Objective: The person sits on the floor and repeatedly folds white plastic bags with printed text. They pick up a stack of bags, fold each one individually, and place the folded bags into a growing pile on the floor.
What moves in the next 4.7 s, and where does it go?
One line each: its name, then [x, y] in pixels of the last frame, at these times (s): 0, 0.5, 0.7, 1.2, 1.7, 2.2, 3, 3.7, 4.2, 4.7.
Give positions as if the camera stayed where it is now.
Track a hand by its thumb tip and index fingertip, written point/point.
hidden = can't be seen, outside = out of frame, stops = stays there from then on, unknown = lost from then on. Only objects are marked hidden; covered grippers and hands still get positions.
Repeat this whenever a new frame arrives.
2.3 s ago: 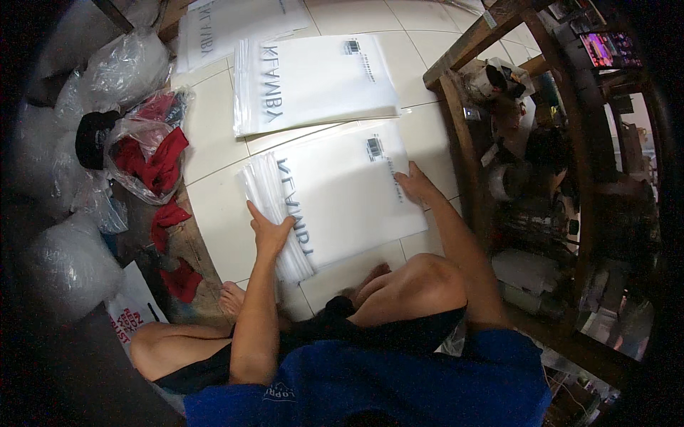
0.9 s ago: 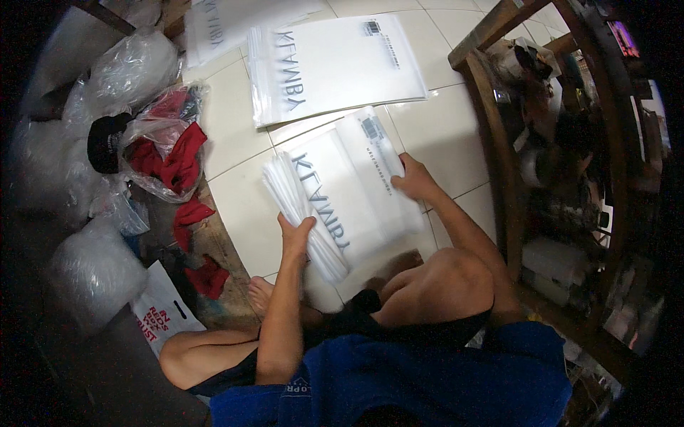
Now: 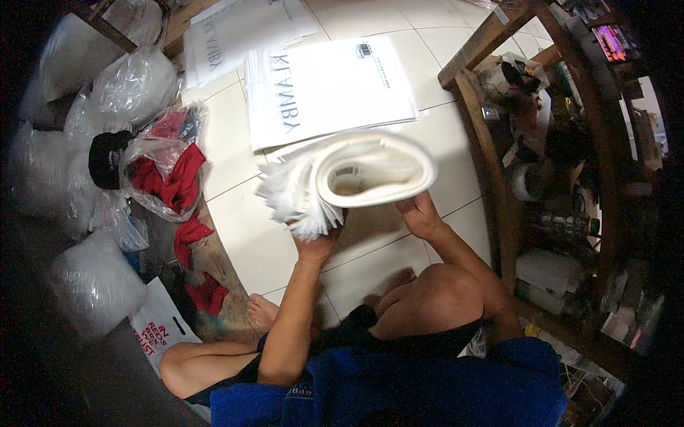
thick stack of white KLAMBY bags: [347, 179] [316, 180] [334, 175] [318, 181] [328, 179] [348, 177] [357, 176] [370, 174] [367, 174] [342, 206]
left hand: [340, 213]/[320, 190] [340, 211]/[322, 181] [342, 213]/[318, 180] [342, 202]/[315, 169] [342, 197]/[316, 164] [355, 225]/[342, 186] [358, 218]/[338, 173] [350, 199]/[329, 167] [356, 213]/[345, 196] [305, 206]/[287, 197]
right hand: [390, 196]/[388, 165] [293, 232]/[278, 138] [289, 247]/[267, 152] [298, 234]/[280, 128] [305, 223]/[296, 96] [303, 256]/[271, 157] [308, 258]/[268, 160] [442, 210]/[466, 152] [393, 201]/[399, 188] [381, 188]/[396, 169]

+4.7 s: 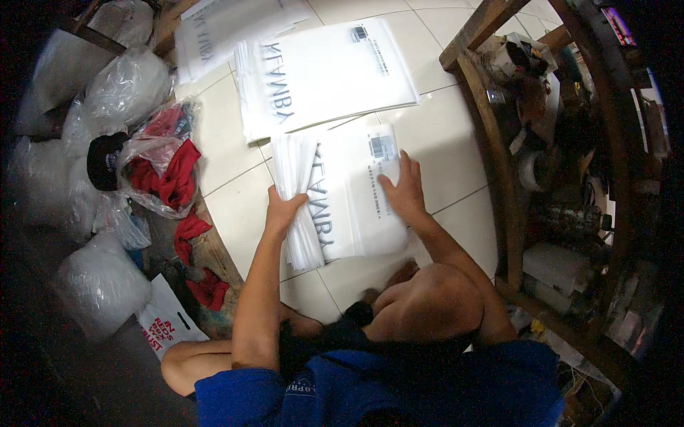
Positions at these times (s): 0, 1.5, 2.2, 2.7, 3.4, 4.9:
thick stack of white KLAMBY bags: [342, 195] [363, 189] [352, 192] stops
left hand: [303, 197]/[285, 187] [305, 187]/[279, 177] [313, 192]/[274, 161] stops
right hand: [383, 176]/[398, 155] [323, 203]/[335, 188] [321, 203]/[324, 202] [317, 206]/[321, 196] [314, 205]/[320, 202] [312, 203]/[318, 201]

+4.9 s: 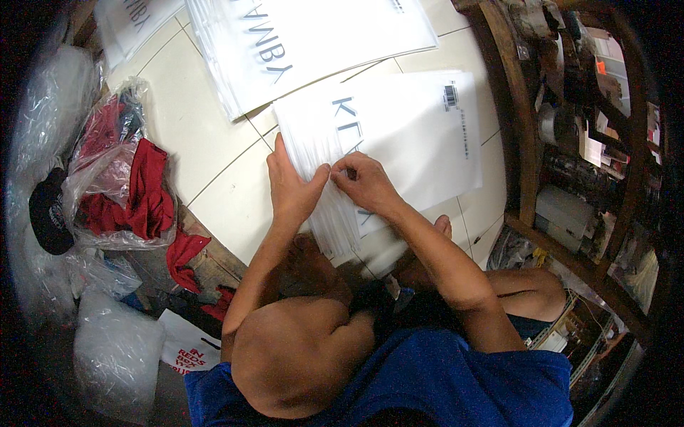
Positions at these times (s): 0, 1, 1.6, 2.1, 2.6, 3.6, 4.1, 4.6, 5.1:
right hand: [334, 177]/[338, 172] [360, 162]/[361, 156] [335, 180]/[339, 168] [361, 169]/[361, 161] [338, 182]/[342, 172] [334, 191]/[337, 176] [338, 188]/[338, 178] [347, 180]/[348, 165] [346, 180]/[342, 164]

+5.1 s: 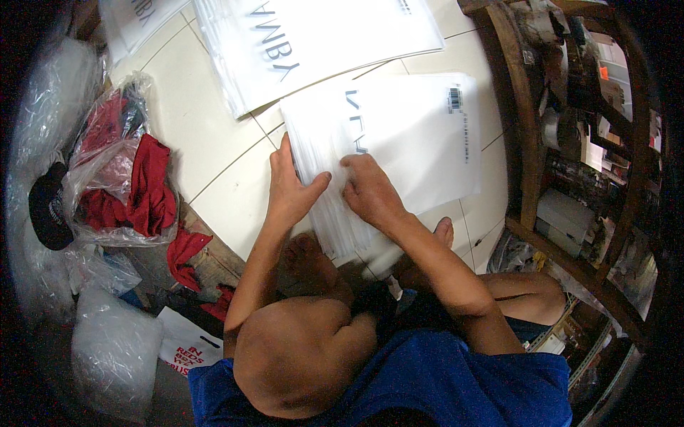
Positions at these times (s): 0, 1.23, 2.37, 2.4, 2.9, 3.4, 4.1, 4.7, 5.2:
thick stack of white KLAMBY bags: [387, 155] [388, 170] stops
flat stack of white KLAMBY bags: [317, 34] [317, 34] [317, 34] [317, 34] [317, 34] [317, 34] [317, 34] [317, 34] [311, 16]
thin batch of white KLAMBY bags: hidden [424, 148] [595, 128] [604, 128] [379, 3] outside outside outside outside
left hand: [324, 177]/[283, 132] [344, 172]/[320, 143] unknown
right hand: [349, 181]/[346, 164] [380, 182]/[380, 148] [539, 67]/[517, 45] [544, 68]/[520, 45] [488, 61]/[474, 49] outside outside outside [429, 24]/[437, 27]

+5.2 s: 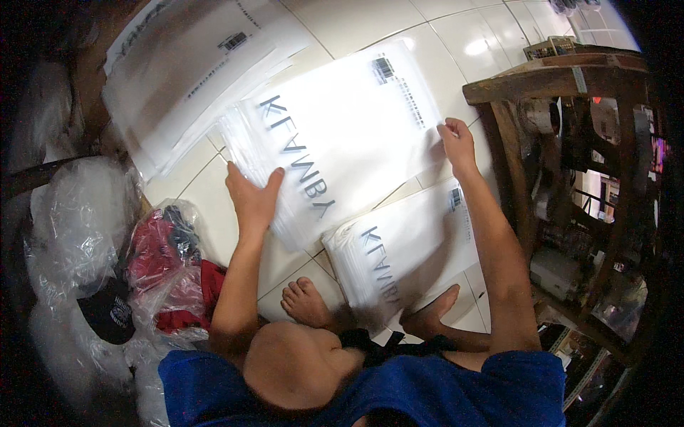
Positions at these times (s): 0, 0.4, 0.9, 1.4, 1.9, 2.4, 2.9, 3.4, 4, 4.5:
thick stack of white KLAMBY bags: [404, 251] [404, 251] [404, 251] [400, 247] [404, 249] [390, 258] [379, 261] [443, 226] [424, 241] [431, 241]
flat stack of white KLAMBY bags: [333, 137] [359, 140] [370, 154] stops
left hand: [274, 172]/[234, 163] [272, 164]/[233, 164] [345, 292]/[322, 281] [357, 265]/[319, 259] [371, 267]/[335, 257] [357, 269]/[317, 254] [378, 271]/[352, 255] [430, 269]/[402, 248] [434, 247]/[423, 224] [436, 259]/[429, 233]
right hand: [437, 126]/[443, 122] [415, 106]/[430, 96] [470, 196]/[481, 183] [456, 209]/[462, 195] [458, 209]/[457, 197] [437, 231]/[448, 212] [408, 266]/[414, 240] [473, 240]/[470, 218] [478, 325]/[503, 274] [483, 313]/[521, 252]

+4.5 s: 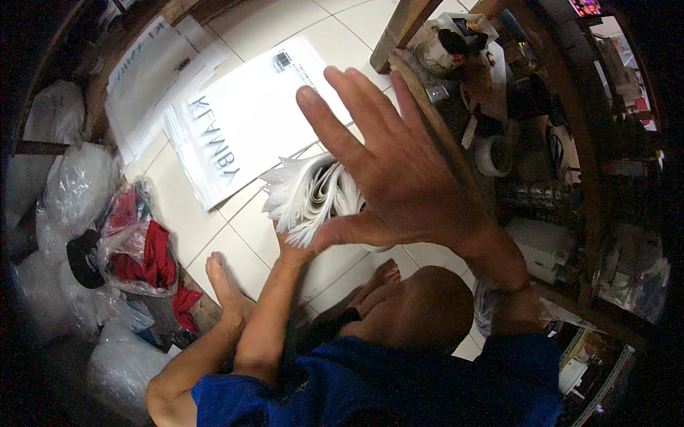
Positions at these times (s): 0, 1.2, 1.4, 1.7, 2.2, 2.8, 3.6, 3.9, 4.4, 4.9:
thick stack of white KLAMBY bags: [326, 197] [322, 197] [312, 202] [333, 197] [338, 195] [361, 190] [324, 150] [356, 166] [247, 139] [243, 116]
left hand: [337, 219]/[322, 188] [329, 212]/[314, 185] [329, 213]/[317, 187] [320, 210]/[312, 186] [328, 206]/[321, 183] [331, 198]/[309, 174] [305, 204]/[274, 190] [330, 174]/[324, 77] [207, 61]/[190, 68] outside/[179, 16]
right hand: [314, 241]/[290, 124] [289, 228]/[258, 105] [272, 238]/[229, 122] [320, 234]/[309, 53] [363, 252]/[341, 140] [434, 198]/[447, 171] [408, 176]/[410, 159] [364, 132]/[352, 111] [453, 50]/[469, 28] [319, 106]/[294, 117]

